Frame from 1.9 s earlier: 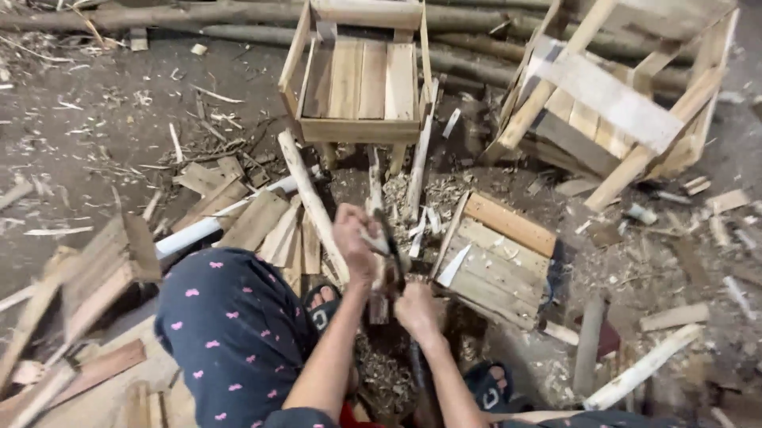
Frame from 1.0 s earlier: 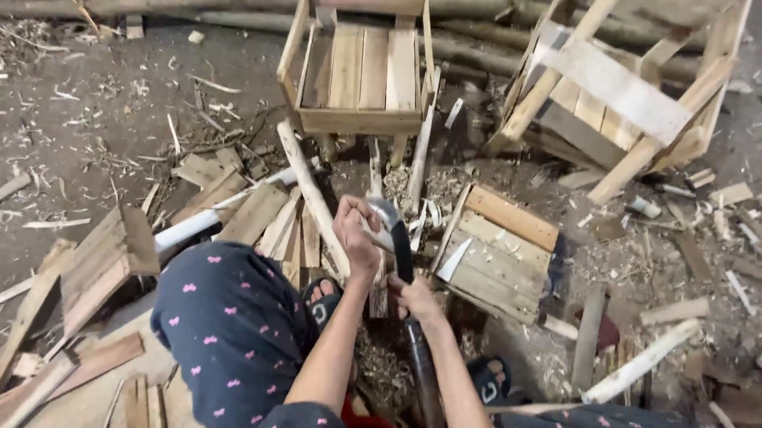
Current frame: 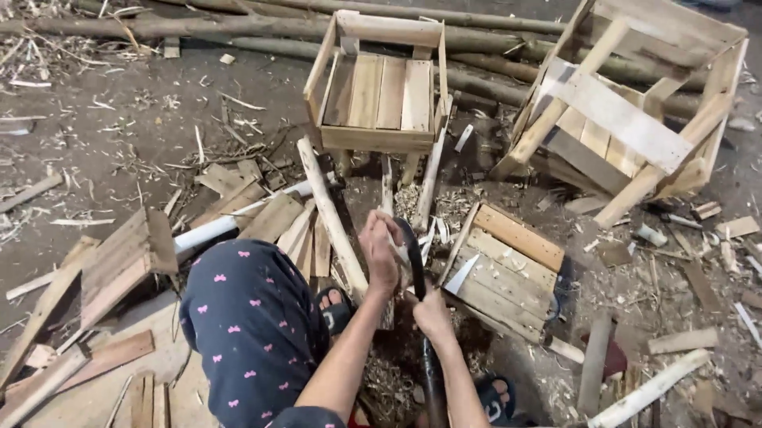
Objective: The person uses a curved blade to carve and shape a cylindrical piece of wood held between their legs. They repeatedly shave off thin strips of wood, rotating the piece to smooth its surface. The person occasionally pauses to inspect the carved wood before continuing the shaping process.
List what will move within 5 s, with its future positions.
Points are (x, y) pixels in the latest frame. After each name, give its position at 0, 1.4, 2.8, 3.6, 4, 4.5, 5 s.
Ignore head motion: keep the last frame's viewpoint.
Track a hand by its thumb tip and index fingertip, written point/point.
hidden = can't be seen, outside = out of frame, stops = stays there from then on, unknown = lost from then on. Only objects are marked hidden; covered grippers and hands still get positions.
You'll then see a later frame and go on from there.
curved billhook blade with dark handle: (420, 289) (433, 316) (425, 293) (552, 321) (500, 334) (480, 325) (517, 309)
pale wooden stick with flattened end: (399, 252) (407, 257) (404, 258) (441, 250) (485, 272) (471, 287) (458, 292)
left hand: (386, 221)/(398, 233) (420, 235)/(418, 244) (390, 219)/(400, 241) (455, 262)/(450, 232) (474, 299)/(502, 259) (479, 302)/(464, 297) (472, 282)/(452, 313)
right hand: (400, 295)/(409, 285) (411, 288)/(423, 279) (410, 289)/(406, 303) (567, 306)/(527, 283) (506, 327)/(536, 277) (485, 338)/(485, 296) (514, 349)/(522, 307)

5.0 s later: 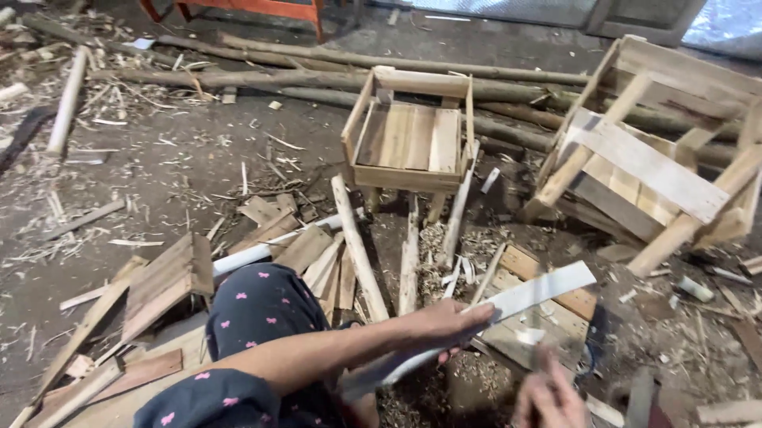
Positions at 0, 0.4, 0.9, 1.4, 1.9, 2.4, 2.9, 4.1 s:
curved billhook blade with dark handle: (537, 345) (538, 360) (546, 373) (524, 377) (515, 372) (516, 364) (520, 369) (515, 372)
pale wooden stick with flattened end: (476, 321) (496, 342) (505, 332) (524, 332) (519, 333) (510, 332) (515, 340) (512, 330)
left hand: (490, 311)/(470, 342) (499, 348)/(490, 356) (489, 362)/(505, 346) (519, 353)/(537, 319) (523, 356)/(531, 324) (521, 341)/(505, 335) (522, 370)/(484, 350) (507, 369)/(511, 337)
right hand: (533, 386)/(542, 343) (548, 375)/(529, 330) (554, 394)/(537, 354) (530, 393)/(525, 332) (516, 388)/(523, 334) (506, 373)/(503, 351) (524, 386)/(521, 345) (522, 390)/(513, 355)

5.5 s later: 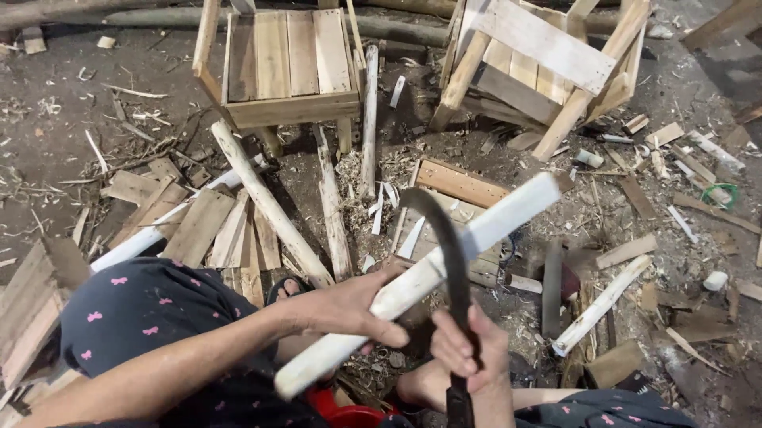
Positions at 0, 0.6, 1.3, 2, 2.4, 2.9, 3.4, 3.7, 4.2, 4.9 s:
curved billhook blade with dark handle: (461, 311) (479, 305) (515, 318) (520, 309) (505, 312) (406, 287) (402, 277) (402, 274) (399, 273) (392, 280)
pale wooden stick with flattened end: (417, 283) (439, 272) (443, 280) (444, 269) (449, 271) (392, 250) stops
left hand: (400, 342)/(417, 283) (369, 312)/(388, 294) (348, 291)/(363, 277) (364, 332)/(378, 318) (391, 286)/(397, 270) (402, 262)/(393, 246) (389, 265)/(383, 253) stops
right hand: (470, 310)/(449, 282) (469, 331)/(484, 343) (498, 351)/(503, 356) (501, 325)/(513, 344) (477, 333)/(471, 326) (387, 287)/(397, 249) (384, 278)/(409, 237) (382, 279)/(399, 236) (382, 275)/(405, 235) (376, 283)/(392, 256)

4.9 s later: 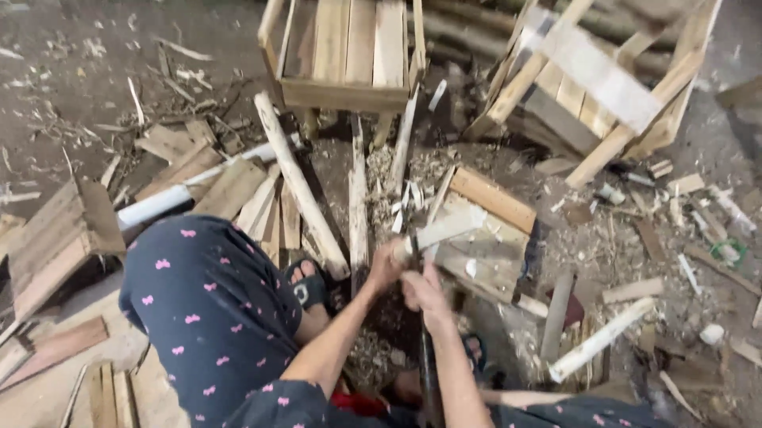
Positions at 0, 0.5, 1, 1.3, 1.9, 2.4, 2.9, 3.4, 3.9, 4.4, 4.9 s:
curved billhook blade with dark handle: (420, 273) (435, 269) (420, 268) (417, 267) (425, 265) (435, 263) (426, 263) (428, 262) (428, 272) (422, 261) (412, 271)
left hand: (410, 259)/(408, 245) (407, 232)/(401, 243) (410, 257)/(411, 247) (409, 258)/(409, 248) (411, 259)/(411, 242) (413, 254)/(409, 236) (414, 258)/(412, 237) (410, 258)/(409, 245) (408, 251)/(405, 241) (409, 257)/(409, 238) (409, 259)/(407, 238)
right hand: (406, 274)/(422, 251) (417, 258)/(447, 226) (408, 269)/(435, 247) (406, 270)/(427, 244) (410, 263)/(432, 236) (420, 259)/(450, 226) (412, 261)/(436, 234) (413, 262)/(441, 231) (414, 267)/(449, 232) (414, 263)/(439, 234) (400, 275)/(428, 244)

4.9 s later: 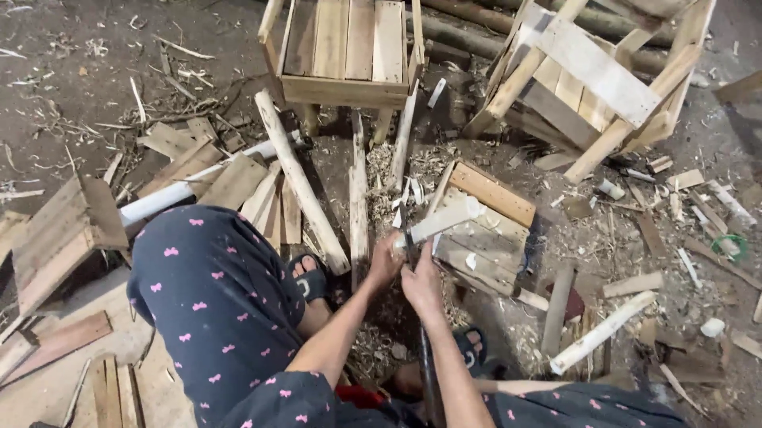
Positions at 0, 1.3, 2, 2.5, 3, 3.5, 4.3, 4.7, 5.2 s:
curved billhook blade with dark handle: (413, 266) (418, 265) (416, 263) (407, 266) (419, 266) (433, 263) (438, 264) stops
right hand: (401, 270)/(429, 239) (410, 270)/(431, 242) (404, 259)/(431, 235) (398, 268)/(421, 236) (406, 273)/(426, 240) (420, 260)/(451, 232) (427, 264)/(451, 233) (426, 263)/(452, 230) (424, 259)/(458, 226)

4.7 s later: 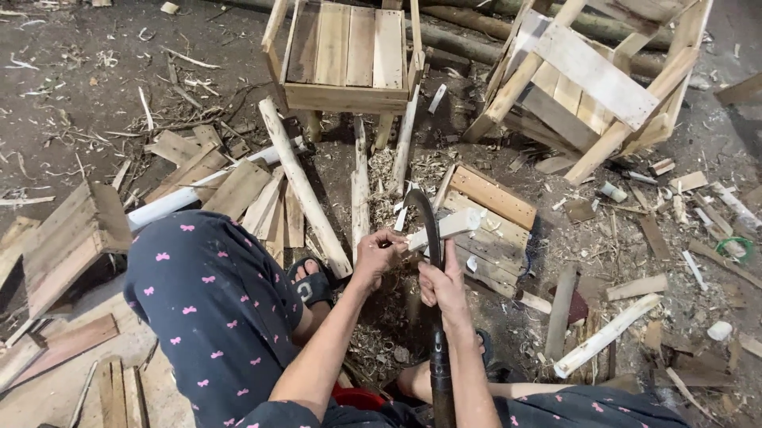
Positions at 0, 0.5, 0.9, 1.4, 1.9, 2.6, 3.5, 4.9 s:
curved billhook blade with dark handle: (437, 266) (441, 265) (437, 274) (406, 266) (404, 267) (511, 290) (449, 297) (432, 304)
pale wooden stick with flattened end: (414, 241) (413, 242) (412, 244) (410, 238) (410, 239) (449, 232) (448, 263) (439, 275)
left hand: (403, 246)/(402, 240) (407, 260)/(402, 247) (400, 266)/(397, 243) (406, 260)/(403, 245) (400, 265)/(400, 248) (449, 256)/(447, 237) (458, 284)/(426, 282) (439, 301)/(439, 267)
right hand: (425, 265)/(452, 232) (424, 261)/(457, 228) (429, 269)/(456, 241) (399, 272)/(421, 243) (393, 265)/(420, 244) (536, 269)/(494, 236) (446, 308)/(434, 269) (433, 317)/(430, 297)

